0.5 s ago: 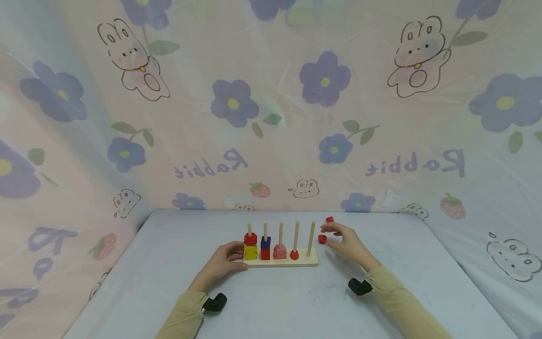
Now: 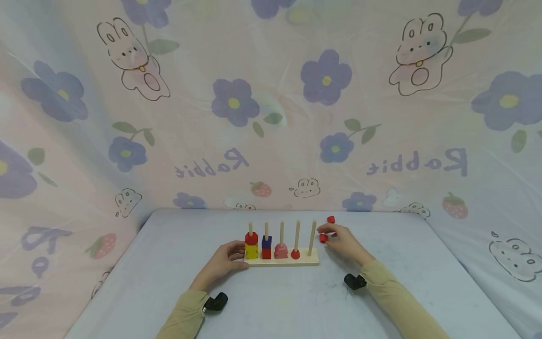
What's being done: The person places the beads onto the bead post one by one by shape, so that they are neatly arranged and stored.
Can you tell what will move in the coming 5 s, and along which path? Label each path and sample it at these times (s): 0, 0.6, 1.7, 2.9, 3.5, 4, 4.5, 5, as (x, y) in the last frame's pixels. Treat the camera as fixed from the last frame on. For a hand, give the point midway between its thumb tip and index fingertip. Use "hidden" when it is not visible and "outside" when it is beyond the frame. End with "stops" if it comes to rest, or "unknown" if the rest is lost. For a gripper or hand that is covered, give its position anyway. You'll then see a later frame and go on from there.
red wooden bead: (324, 238) (324, 241) (323, 205) (298, 221) (297, 225) (296, 239) (295, 248) (295, 249)
right hand: (325, 238) (325, 243) (323, 207) (298, 223) (299, 226) (298, 241) (297, 251) (302, 248)

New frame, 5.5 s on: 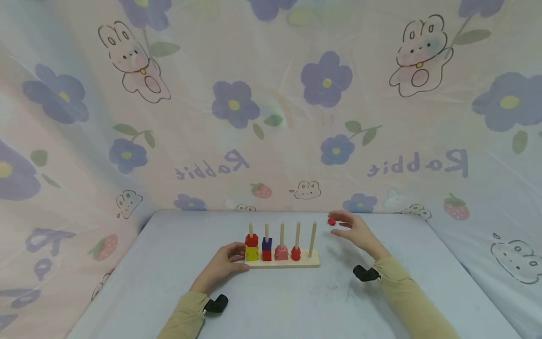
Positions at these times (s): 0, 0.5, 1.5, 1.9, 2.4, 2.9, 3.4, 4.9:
red wooden bead: (331, 221) (331, 221) (330, 227) (330, 228) (331, 227) (332, 214) (313, 213) (296, 245)
right hand: (333, 224) (336, 220) (332, 230) (332, 231) (333, 230) (335, 215) (316, 216) (298, 247)

